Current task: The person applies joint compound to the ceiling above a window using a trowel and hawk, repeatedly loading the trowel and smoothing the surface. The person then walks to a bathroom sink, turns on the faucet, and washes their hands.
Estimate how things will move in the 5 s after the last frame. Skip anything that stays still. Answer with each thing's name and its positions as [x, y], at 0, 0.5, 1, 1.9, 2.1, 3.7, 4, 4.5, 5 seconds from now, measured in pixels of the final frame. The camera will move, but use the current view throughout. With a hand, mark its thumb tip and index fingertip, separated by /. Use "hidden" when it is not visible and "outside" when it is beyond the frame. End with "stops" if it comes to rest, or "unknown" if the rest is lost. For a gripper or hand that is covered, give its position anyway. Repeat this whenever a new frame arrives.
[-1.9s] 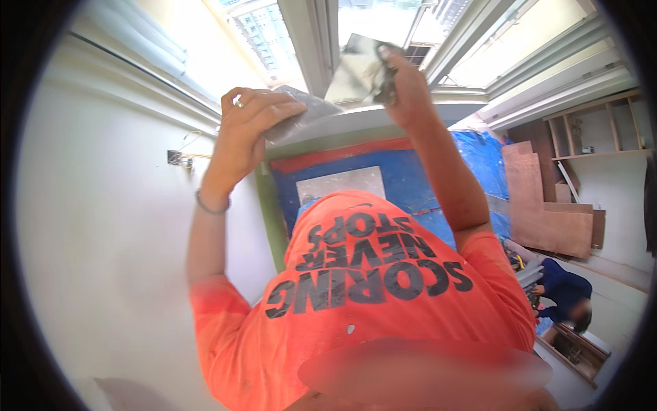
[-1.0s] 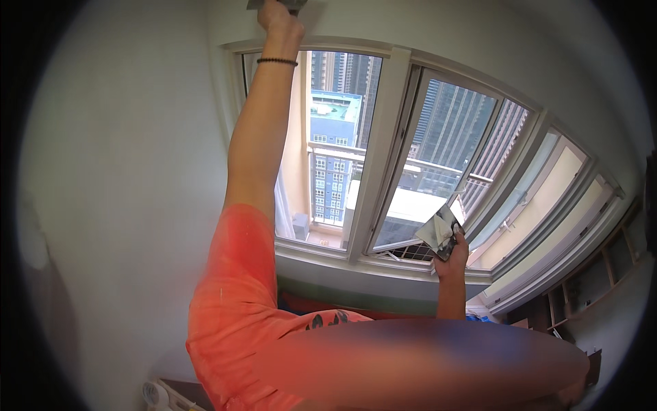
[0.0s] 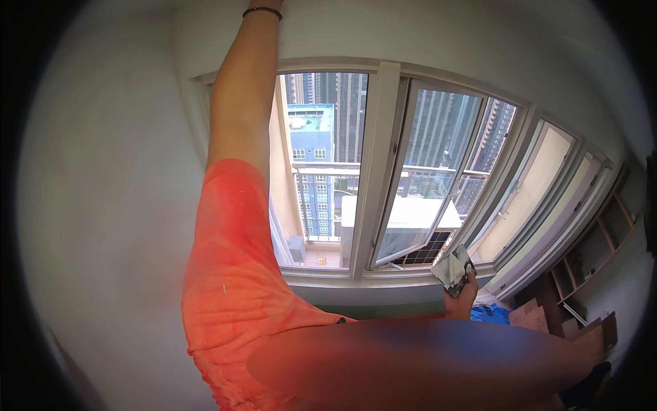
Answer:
dark metal plate with joint compound (hawk): [453, 270] [446, 262] [445, 264] [439, 253] [432, 249] [383, 228] [378, 229] [377, 230] [380, 243]
right hand: [468, 271]/[463, 259] [463, 259]/[456, 248] [461, 262]/[455, 251] [454, 251]/[447, 241] [447, 245]/[438, 236] [396, 222]/[385, 217] [391, 222]/[381, 217] [389, 224]/[379, 218] [393, 238]/[383, 232]

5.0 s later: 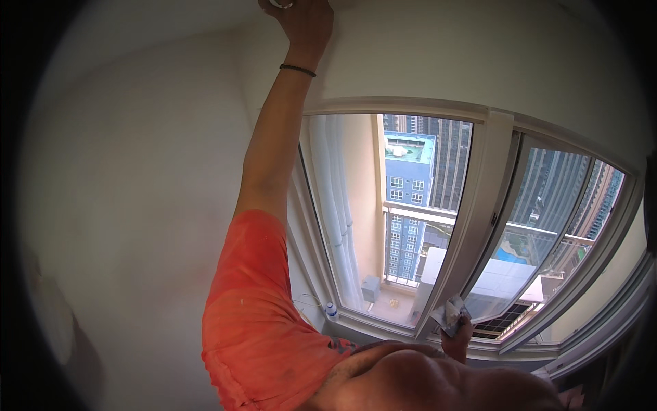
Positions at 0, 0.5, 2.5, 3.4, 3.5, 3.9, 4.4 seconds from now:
shiny metal scraper blade (trowel): hidden [300, 27] [366, 394] [434, 343] [449, 368] [430, 310] [435, 320]
dark metal plate with joint compound (hawk): [450, 315] [464, 342] [475, 333] [466, 354] [470, 346] [475, 340] [471, 320]
left hand: outside [294, 5]/outside [326, 405]/[330, 375] [420, 353]/[428, 333] [442, 379]/[454, 360] [412, 321]/[432, 315] [413, 321]/[443, 325]
right hand: [464, 313]/[457, 303] [480, 339]/[473, 328] [499, 322]/[486, 318] [494, 342]/[473, 336] [492, 338]/[479, 328] [501, 331]/[489, 324] [487, 311]/[480, 306]

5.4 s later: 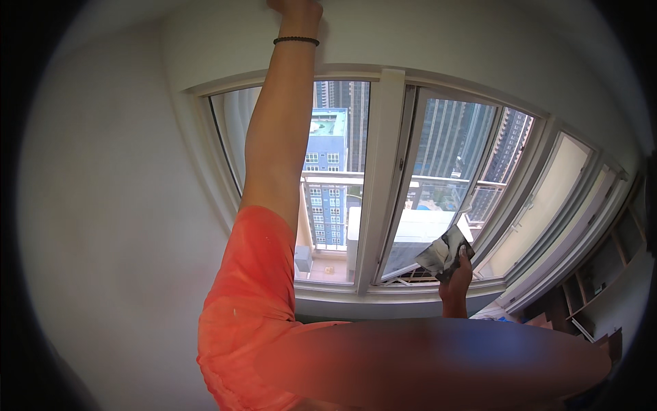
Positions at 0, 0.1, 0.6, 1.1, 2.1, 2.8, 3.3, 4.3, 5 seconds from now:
shiny metal scraper blade (trowel): hidden hidden hidden [259, 8] hidden [208, 3] outside hidden hidden
dark metal plate with joint compound (hawk): [445, 255] [444, 253] [445, 253] [443, 261] [437, 252] [424, 257] [438, 263] [421, 254] [412, 240]
right hand: [465, 248]/[457, 240] [462, 248]/[455, 240] [462, 249]/[456, 241] [461, 254]/[454, 247] [453, 243]/[444, 237] [439, 246]/[431, 242] [454, 257]/[447, 252] [435, 241]/[424, 237] [426, 232]/[417, 226]

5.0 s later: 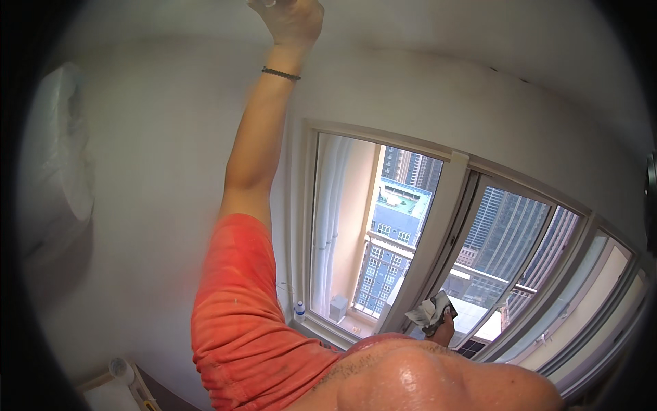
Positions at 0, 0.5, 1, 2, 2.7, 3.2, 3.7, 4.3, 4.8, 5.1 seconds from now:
shiny metal scraper blade (trowel): hidden hidden [395, 60] hidden hidden hidden [370, 314] [406, 325] [406, 340] [369, 314]
dark metal plate with joint compound (hawk): [432, 312] [433, 318] [436, 332] [445, 343] [441, 345] [438, 336] [447, 321] [419, 351] [430, 348] [434, 340]
left hand: outside outside [392, 62]/[396, 40] [360, 31]/[365, 28] [357, 44]/[363, 39] [297, 12]/[309, 7] [362, 298]/[365, 293] [401, 313]/[402, 310] [395, 354]/[413, 347] [364, 302]/[368, 303]
right hand: [447, 309]/[442, 301] [450, 315]/[444, 309] [453, 331]/[448, 325] [463, 342]/[459, 336] [459, 344]/[455, 337] [457, 333]/[452, 327] [468, 319]/[464, 310] [444, 334]/[431, 338] [450, 342]/[441, 334] [456, 340]/[450, 331]

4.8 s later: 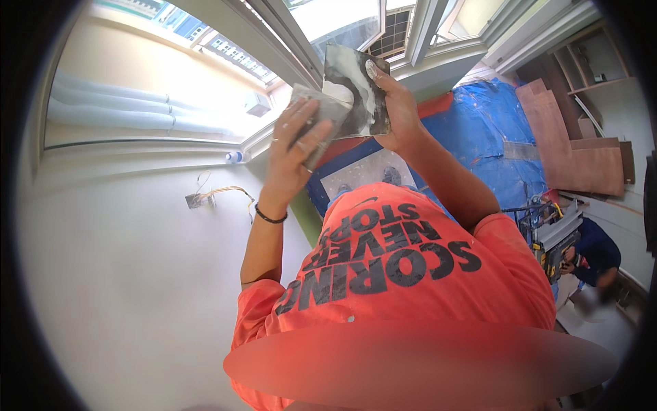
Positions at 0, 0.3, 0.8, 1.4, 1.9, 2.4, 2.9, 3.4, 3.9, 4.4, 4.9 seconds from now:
shiny metal scraper blade (trowel): [316, 121] [251, 136] [252, 150] [245, 151] [241, 153] [297, 116] [211, 99] hidden hidden hidden hidden
dark metal plate with joint compound (hawk): [355, 92] [349, 79] [297, 149] [320, 129] [307, 97] [328, 61] [382, 18] [416, 35] [446, 60] [445, 64] [440, 70]
left hand: [325, 146]/[332, 124] [230, 139]/[237, 127] [236, 149]/[242, 134] [234, 162]/[238, 149] [234, 154]/[232, 141] [286, 148]/[303, 109] [205, 117]/[194, 102] unknown
right hand: [372, 65]/[350, 63] [378, 59]/[358, 51] [302, 121]/[310, 133] [334, 106]/[317, 103] [322, 71]/[310, 70] [342, 56]/[333, 49] [398, 7]/outside [444, 22]/[430, 17] [475, 54]/[461, 43] [475, 57]/[460, 47] [468, 64]/[457, 54]

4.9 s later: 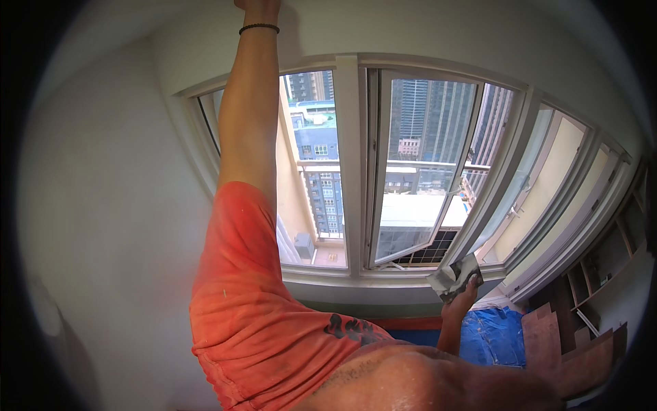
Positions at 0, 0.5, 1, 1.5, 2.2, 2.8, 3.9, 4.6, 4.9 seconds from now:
shiny metal scraper blade (trowel): hidden hidden hidden outside hidden hidden hidden [337, 284] [402, 295]
dark metal plate with joint compound (hawk): [456, 277] [453, 273] [447, 262] [450, 270] [449, 272] [442, 260] [454, 270] [429, 262] [449, 257]
right hand: [475, 275]/[472, 268] [473, 269]/[468, 262] [468, 256]/[461, 250] [470, 264]/[464, 258] [470, 268]/[465, 262] [463, 252]/[454, 247] [473, 264]/[467, 257] [451, 254]/[438, 248] [455, 261]/[466, 242]

